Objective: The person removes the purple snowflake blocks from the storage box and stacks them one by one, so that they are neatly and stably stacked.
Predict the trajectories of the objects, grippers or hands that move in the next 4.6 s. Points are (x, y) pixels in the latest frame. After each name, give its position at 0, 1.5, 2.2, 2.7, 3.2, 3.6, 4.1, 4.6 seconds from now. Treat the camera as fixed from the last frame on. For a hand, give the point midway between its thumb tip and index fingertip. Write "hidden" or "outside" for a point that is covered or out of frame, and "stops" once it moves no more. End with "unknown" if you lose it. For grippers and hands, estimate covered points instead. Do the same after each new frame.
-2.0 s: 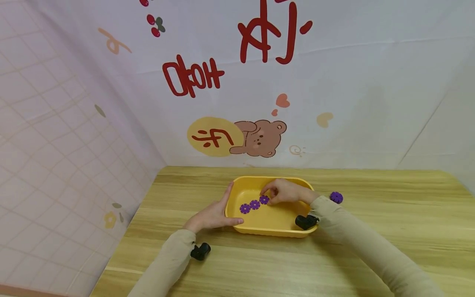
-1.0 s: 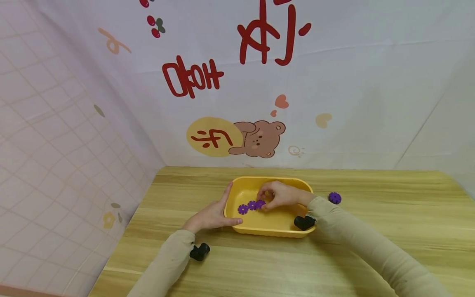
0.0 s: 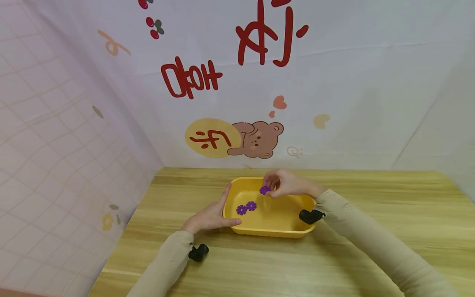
purple snowflake block: (265, 191) (324, 183) (332, 194) stops
right hand: (267, 193) (324, 187) (334, 198) (335, 199) (335, 199) (334, 196) (324, 180) (299, 177)

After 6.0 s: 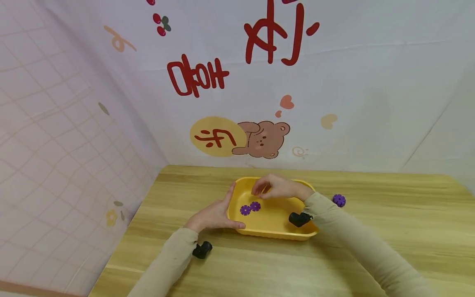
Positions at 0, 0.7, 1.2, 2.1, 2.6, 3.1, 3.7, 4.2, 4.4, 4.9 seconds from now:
purple snowflake block: (255, 206) (256, 206) (255, 206) (258, 197) (265, 193) (278, 192) (292, 189) (307, 189) (313, 190) (326, 191)
right hand: (257, 197) (256, 206) (255, 209) (258, 201) (266, 197) (278, 196) (293, 193) (308, 193) (313, 193) (328, 193)

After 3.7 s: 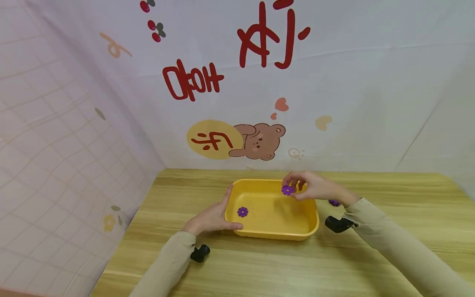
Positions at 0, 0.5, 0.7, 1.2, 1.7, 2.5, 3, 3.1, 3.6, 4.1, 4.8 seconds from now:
purple snowflake block: (288, 190) (303, 189) (308, 191) (321, 192) (330, 193) (335, 198) stops
right hand: (289, 194) (304, 193) (309, 193) (324, 193) (330, 196) (336, 200) (336, 201) (336, 201) (335, 200) (334, 201) (331, 193)

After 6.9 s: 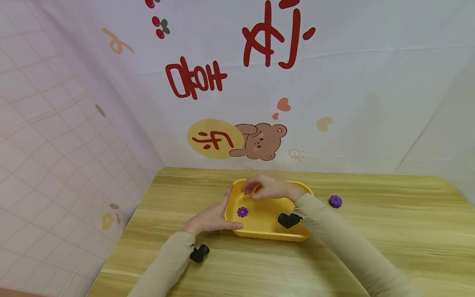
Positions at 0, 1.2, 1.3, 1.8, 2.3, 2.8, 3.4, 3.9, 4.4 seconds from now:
purple snowflake block: (243, 212) (242, 212) (243, 212) (243, 211) (243, 202) (253, 198) (277, 196) (296, 191) (313, 186)
right hand: (247, 197) (242, 214) (242, 214) (242, 214) (243, 205) (253, 201) (277, 198) (296, 194) (312, 189)

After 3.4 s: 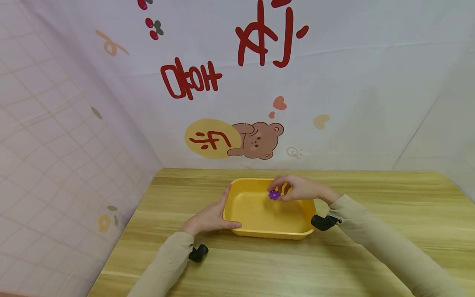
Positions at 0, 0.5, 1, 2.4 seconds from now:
purple snowflake block: (275, 195) (293, 190) (310, 184) (333, 195)
right hand: (274, 197) (293, 193) (310, 187) (336, 197)

